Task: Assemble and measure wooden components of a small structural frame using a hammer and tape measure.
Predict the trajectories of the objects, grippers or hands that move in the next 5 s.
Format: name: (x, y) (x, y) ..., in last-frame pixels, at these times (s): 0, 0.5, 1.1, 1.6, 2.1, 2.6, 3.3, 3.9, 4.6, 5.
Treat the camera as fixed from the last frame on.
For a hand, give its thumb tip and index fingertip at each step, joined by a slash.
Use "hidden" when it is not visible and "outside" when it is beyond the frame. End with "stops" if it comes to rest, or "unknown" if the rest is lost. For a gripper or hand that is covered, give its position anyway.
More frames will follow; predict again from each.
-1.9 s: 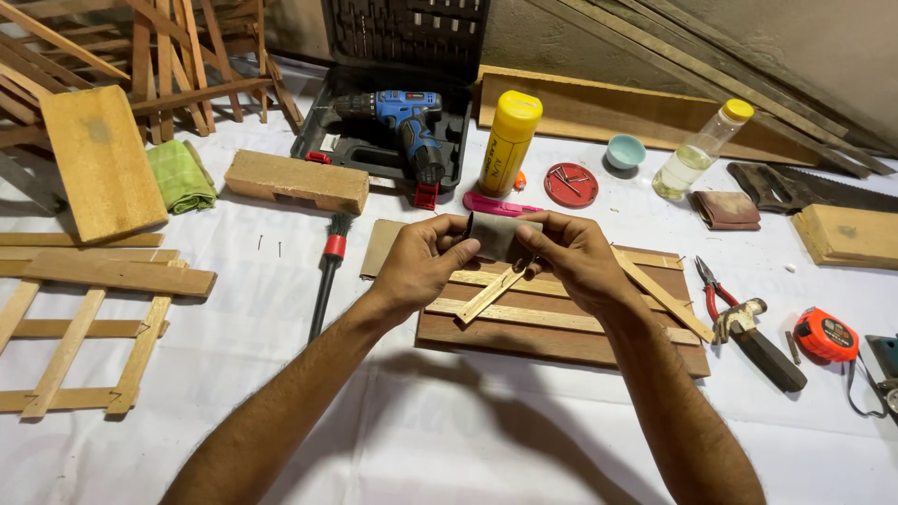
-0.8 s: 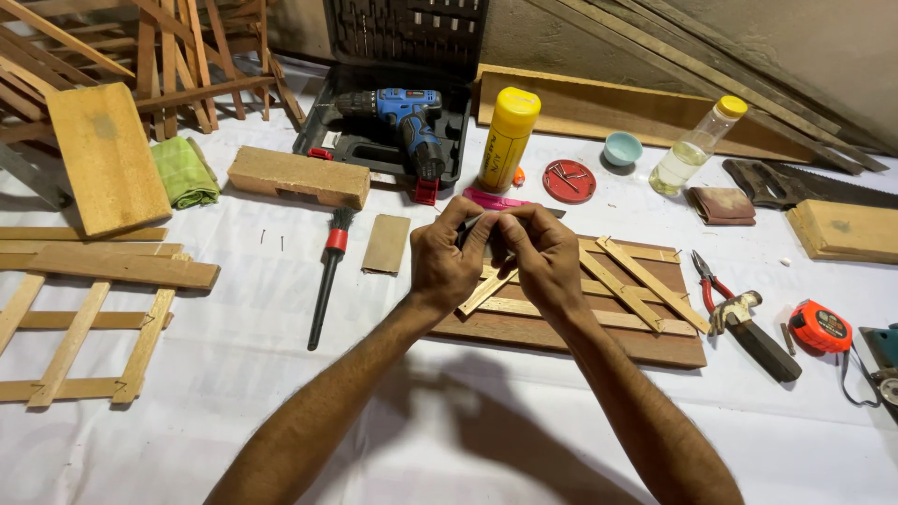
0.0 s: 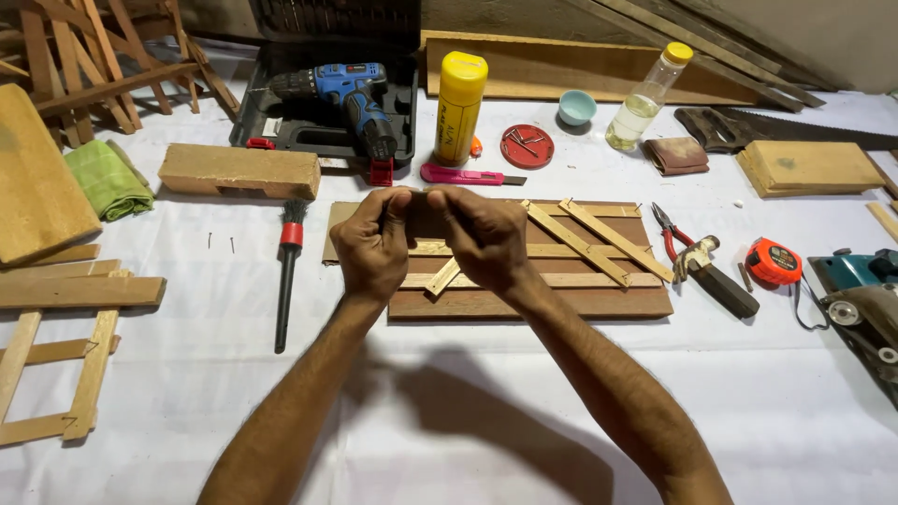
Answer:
small sandpaper piece, maroon with grey back: (425, 217) (433, 221) (503, 211) (600, 181) (622, 177) (604, 195) (606, 222) (589, 215) stops
left hand: (411, 199)/(417, 195) (420, 193)/(430, 189) (499, 185)/(499, 177) (594, 158)/(596, 150) (612, 164)/(605, 167) (593, 192)/(584, 199) (616, 238)/(593, 227) (594, 233)/(573, 217) (588, 240)/(581, 218) (583, 238)/(572, 215)
right hand: (434, 200)/(426, 188) (439, 207)/(437, 188) (506, 184)/(517, 195) (604, 162)/(601, 167) (628, 169)/(619, 155) (623, 205)/(607, 180) (632, 230)/(607, 210) (623, 225)/(587, 201) (629, 222)/(598, 203) (619, 218)/(591, 201)

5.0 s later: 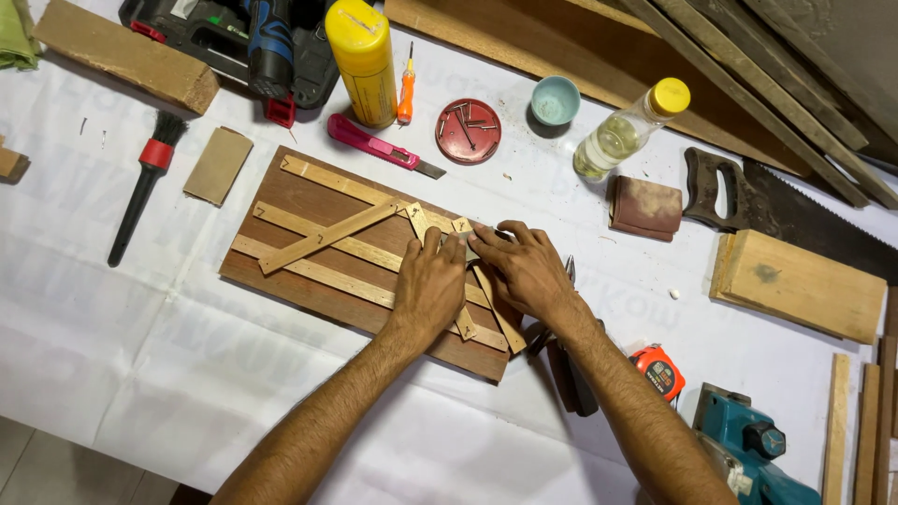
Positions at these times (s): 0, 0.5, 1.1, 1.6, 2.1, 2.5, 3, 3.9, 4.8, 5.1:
small sandpaper piece, maroon with grey back: (470, 251) (484, 276) (478, 250) (473, 248) (472, 253) (469, 253) (467, 244) (458, 237) (467, 235) (478, 257)
left hand: (448, 274)/(454, 242) (456, 305)/(471, 268) (452, 261)/(464, 237) (451, 272)/(466, 253) (445, 269)/(461, 251) (451, 275)/(468, 256) (454, 257)/(464, 246) (458, 274)/(447, 251) (460, 265)/(455, 244) (472, 281)/(461, 257)
right hand: (493, 273)/(473, 239) (511, 299)/(490, 266) (492, 272)/(484, 242) (494, 290)/(488, 251) (492, 294)/(484, 251) (488, 295)/(482, 257) (486, 288)/(480, 246) (484, 289)/(471, 245) (487, 293)/(477, 242) (499, 278)/(491, 254)

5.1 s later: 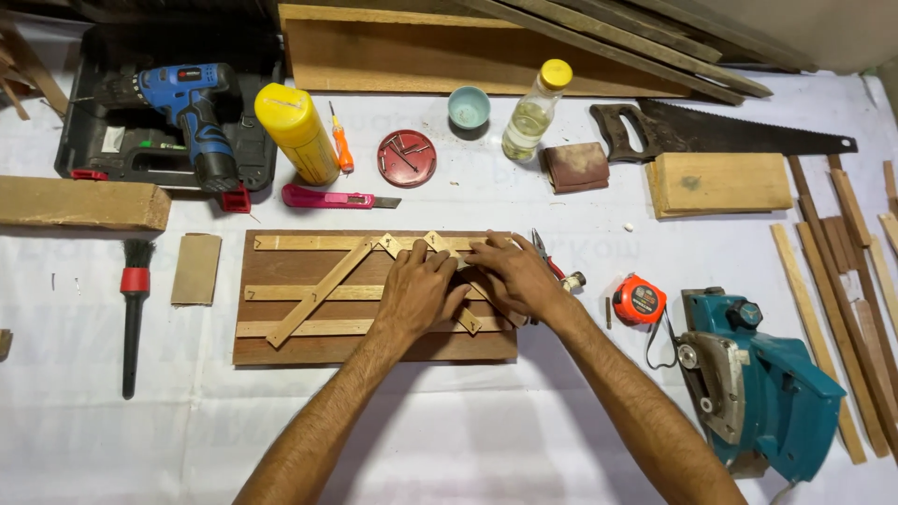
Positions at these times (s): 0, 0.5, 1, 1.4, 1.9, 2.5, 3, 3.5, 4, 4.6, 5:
small sandpaper piece, maroon with grey back: (460, 260) (585, 269) (612, 237) (607, 233) (606, 229) (619, 247) stops
claw hammer with black handle: (571, 289) (571, 289) (571, 289) (571, 289) (571, 289) (568, 289) (532, 247) (472, 213) (466, 222) (564, 265) (590, 319)
left hand: (463, 284)/(446, 268) (573, 264)/(560, 252) (601, 235)/(588, 227) (596, 234)/(585, 223) (583, 219)/(573, 210) (473, 237)/(463, 232) (440, 312)/(431, 269) (455, 315)/(448, 265) (453, 317)/(447, 267) (489, 295)/(480, 260) (551, 345)/(576, 315)
right hand: (484, 273)/(469, 255) (601, 261)/(593, 254) (624, 235)/(631, 226) (617, 234)/(628, 225) (622, 234)/(627, 221) (566, 315)/(583, 295) (520, 276)/(527, 262) (459, 239)/(466, 225) (453, 249)/(463, 234) (551, 303)/(567, 285) (595, 358)/(610, 338)

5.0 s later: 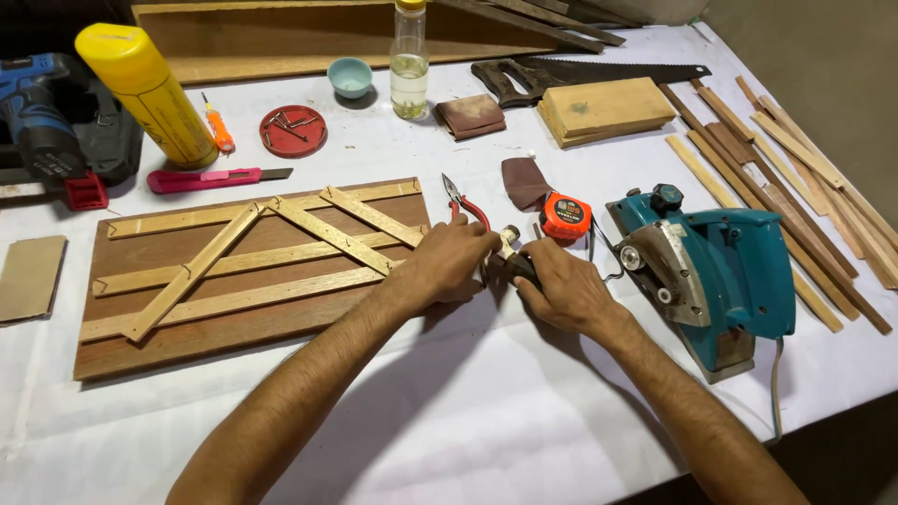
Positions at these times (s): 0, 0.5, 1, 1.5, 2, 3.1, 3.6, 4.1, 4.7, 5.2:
claw hammer with black handle: (515, 264) (503, 288) stops
orange tape measure: (565, 216) (572, 216) (560, 213) (425, 241) (459, 210) (449, 223) (457, 221) (553, 223) (569, 258) (569, 258)
left hand: (475, 283)/(493, 246) (477, 274)/(479, 248) (444, 256)/(436, 235) (395, 250)/(399, 247) (386, 241)/(379, 240) (370, 236)/(359, 233) (387, 235)/(377, 228) (500, 247)/(497, 223) (484, 214)/(481, 202) (308, 174)/(301, 163)
right hand: (519, 282)/(529, 257) (550, 231)/(578, 194) (539, 215)/(554, 200) (394, 268)/(404, 235) (447, 233)/(438, 213) (436, 246)/(433, 228) (442, 245)/(447, 210) (534, 240)/(556, 211) (509, 206)/(533, 188) (368, 167)/(385, 159)

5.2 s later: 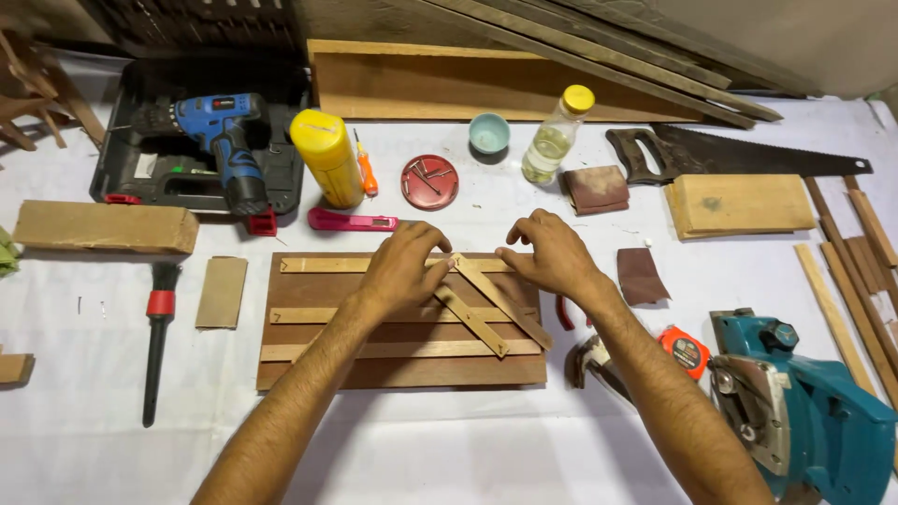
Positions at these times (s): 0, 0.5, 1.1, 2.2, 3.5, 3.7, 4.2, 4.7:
small metal nail: hidden hidden hidden hidden (448, 181) (445, 203) (529, 284) (563, 322)
left hand: (451, 263)/(445, 250) (410, 211)/(405, 193) (413, 215)/(410, 195) (414, 215)/(410, 199) (415, 227)/(412, 201) (424, 220)/(425, 198) (530, 293)/(529, 286) (562, 328)/(569, 322)
right hand: (500, 254)/(516, 245) (450, 190)/(451, 180) (447, 178)/(442, 174) (451, 186)/(451, 176) (452, 178)/(453, 174) (445, 211)/(445, 200) (539, 282)/(546, 252) (603, 358)/(621, 335)

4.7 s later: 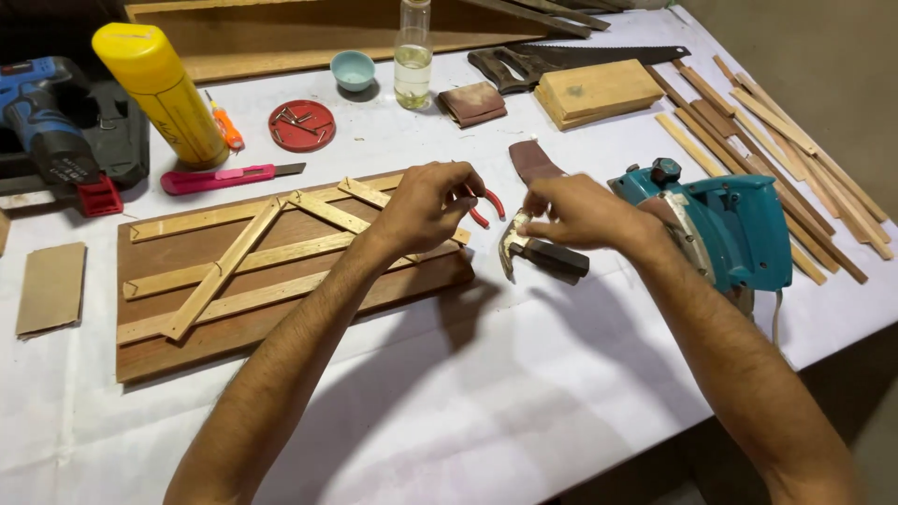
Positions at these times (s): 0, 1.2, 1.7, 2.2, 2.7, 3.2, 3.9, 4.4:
claw hammer with black handle: (536, 251) (439, 168) (474, 164) (466, 159) (388, 175) (299, 197) (197, 243) (181, 258)
small metal nail: (474, 196) (312, 190) (387, 188) (370, 176) (281, 192) (204, 239) (179, 319) (185, 318)
left hand: (474, 203)/(479, 195) (308, 192)/(308, 186) (382, 190)/(383, 184) (367, 178)/(366, 173) (277, 192)/(276, 191) (200, 243)/(199, 240) (169, 323)/(176, 314) (178, 323)/(183, 315)
right hand: (523, 234)/(534, 213) (435, 182)/(453, 195) (471, 177)/(485, 197) (465, 169)/(477, 191) (393, 191)/(403, 199) (302, 214)/(324, 225) (198, 261)/(233, 273) (180, 281)/(212, 280)

